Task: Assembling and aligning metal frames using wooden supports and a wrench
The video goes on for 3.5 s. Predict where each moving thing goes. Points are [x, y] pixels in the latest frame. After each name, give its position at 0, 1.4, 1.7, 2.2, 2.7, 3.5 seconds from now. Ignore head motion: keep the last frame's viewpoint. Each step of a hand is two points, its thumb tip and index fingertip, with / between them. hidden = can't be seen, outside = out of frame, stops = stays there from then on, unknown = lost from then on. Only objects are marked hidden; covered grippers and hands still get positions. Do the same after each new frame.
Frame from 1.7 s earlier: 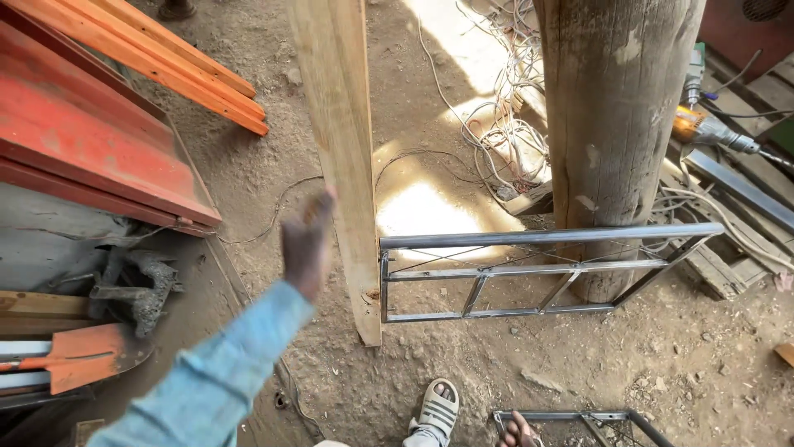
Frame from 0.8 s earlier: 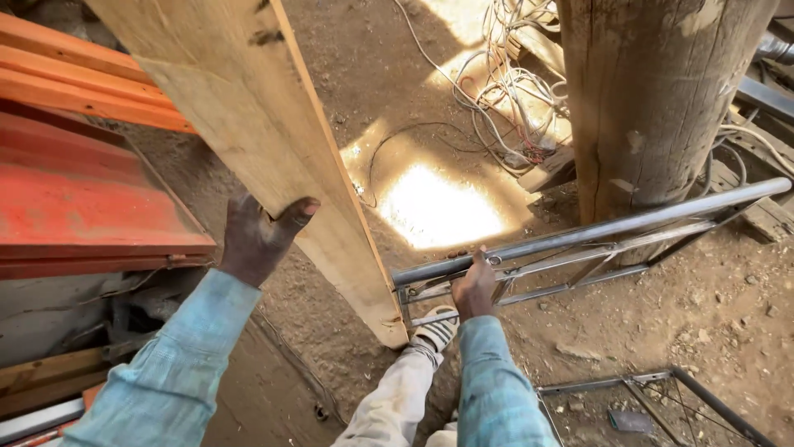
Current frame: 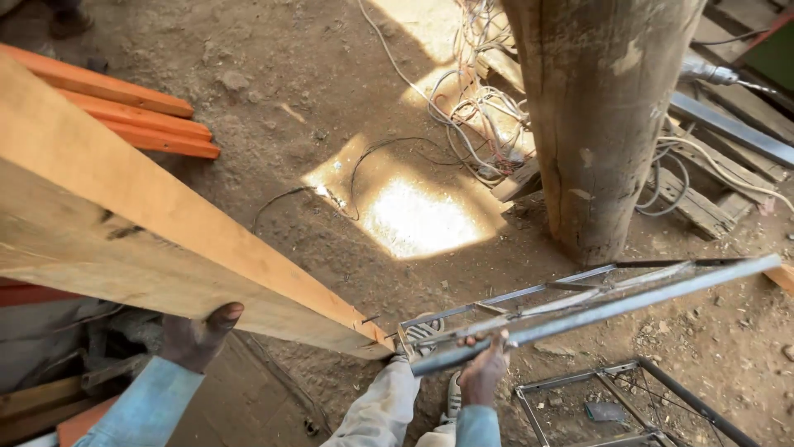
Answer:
welded metal frame with round top tube: [571, 310] [649, 366] [659, 422] outside outside outside
left hand: [239, 307]/[211, 277] [327, 216]/[316, 201] [339, 223]/[321, 199] [347, 226]/[320, 219] [399, 338]/[371, 289] outside
right hand: [503, 328]/[499, 329] [776, 400]/[751, 402] [782, 418]/[751, 422] outside outside outside

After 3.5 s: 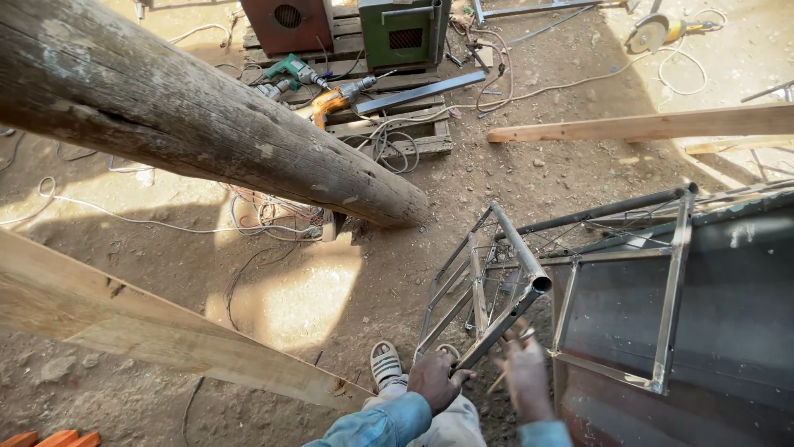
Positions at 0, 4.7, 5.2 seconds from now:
welded metal frame with round top tube: [478, 292] [606, 303] [601, 399]
welded metal frame with round top tube: [610, 273] [631, 307] [627, 408]
right hand: [512, 342]/[525, 321] [666, 313]/[682, 312] outside

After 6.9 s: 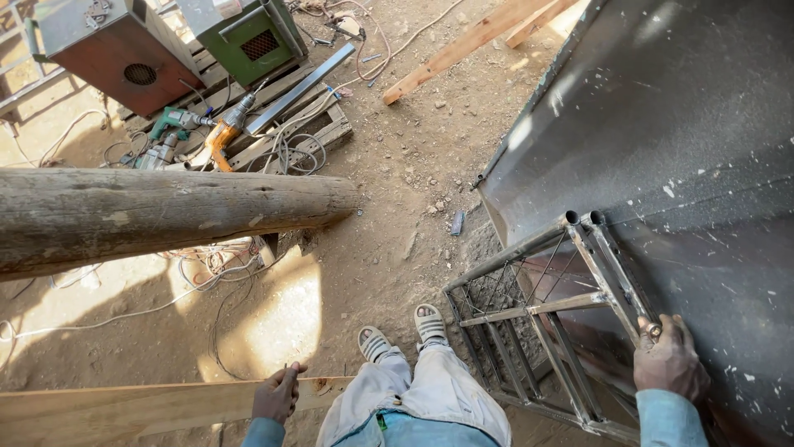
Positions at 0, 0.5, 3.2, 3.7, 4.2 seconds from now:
welded metal frame with round top tube: [533, 323] [516, 326] [516, 326] hidden hidden
welded metal frame with round top tube: [561, 327] [543, 324] [543, 324] hidden hidden
offset ring wrench: [654, 335] [579, 323] [465, 273] [447, 167] [447, 86]
handful of small metal nuts: hidden [323, 332] [468, 242] [460, 144] [465, 68]
left hand: [295, 364]/[307, 371] [331, 344]/[329, 314] unknown
right hand: [645, 323]/[660, 317] [577, 268]/[558, 276] [476, 215]/[453, 226] [469, 126]/[455, 131] [481, 57]/[465, 61]

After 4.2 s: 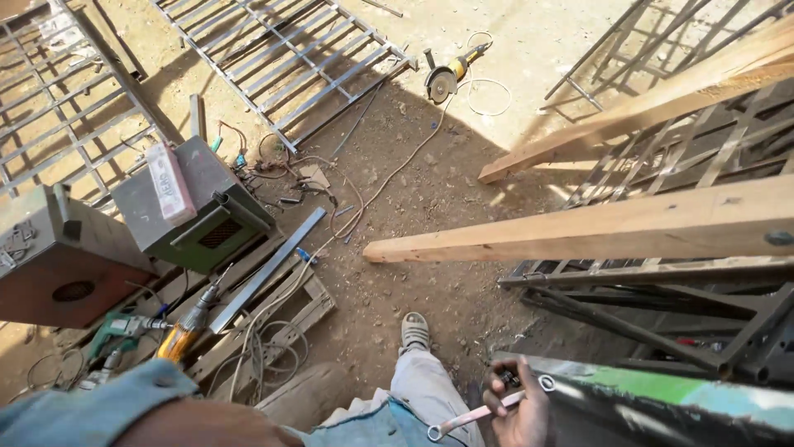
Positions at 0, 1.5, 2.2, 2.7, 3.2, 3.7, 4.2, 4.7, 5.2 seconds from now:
offset ring wrench: [490, 409] [285, 94] [470, 56] [562, 52] [565, 87] [569, 132] [724, 145] [737, 167] [693, 139]
handful of small metal nuts: [507, 377] hidden [447, 17] outside [552, 5] [571, 40] [587, 85] [650, 88] [675, 95]
left hand: outside [282, 103]/[298, 106] [453, 6]/[464, 8] outside [561, 2]/[570, 17] [594, 37]/[586, 61] [606, 90]/[608, 104] [677, 93]/[668, 116] [696, 103]/[687, 124]
right hand: [525, 361]/[505, 367] [290, 100]/[265, 80] [476, 50]/[466, 55] [547, 53]/[537, 59] unknown

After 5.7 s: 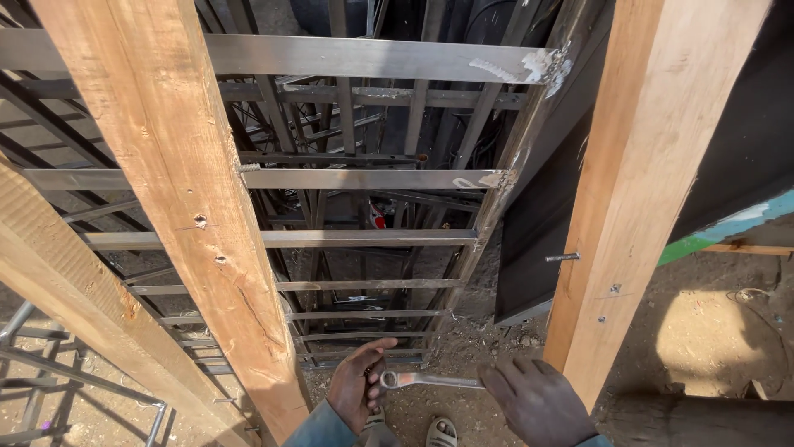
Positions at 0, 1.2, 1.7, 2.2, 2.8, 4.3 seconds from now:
offset ring wrench: [440, 381] [475, 331] [469, 345] [572, 288] [577, 279] [475, 328]
left hand: [379, 348]/[398, 339] [372, 359]/[388, 351] [371, 353]/[386, 343] [362, 345]/[374, 338] [366, 333]/[382, 326] [368, 340]/[382, 332]
right hand: [509, 372]/[498, 355] [524, 352]/[527, 336] [524, 356]/[519, 347] [544, 329]/[540, 336] [564, 329]/[568, 316] [525, 344]/[528, 343]

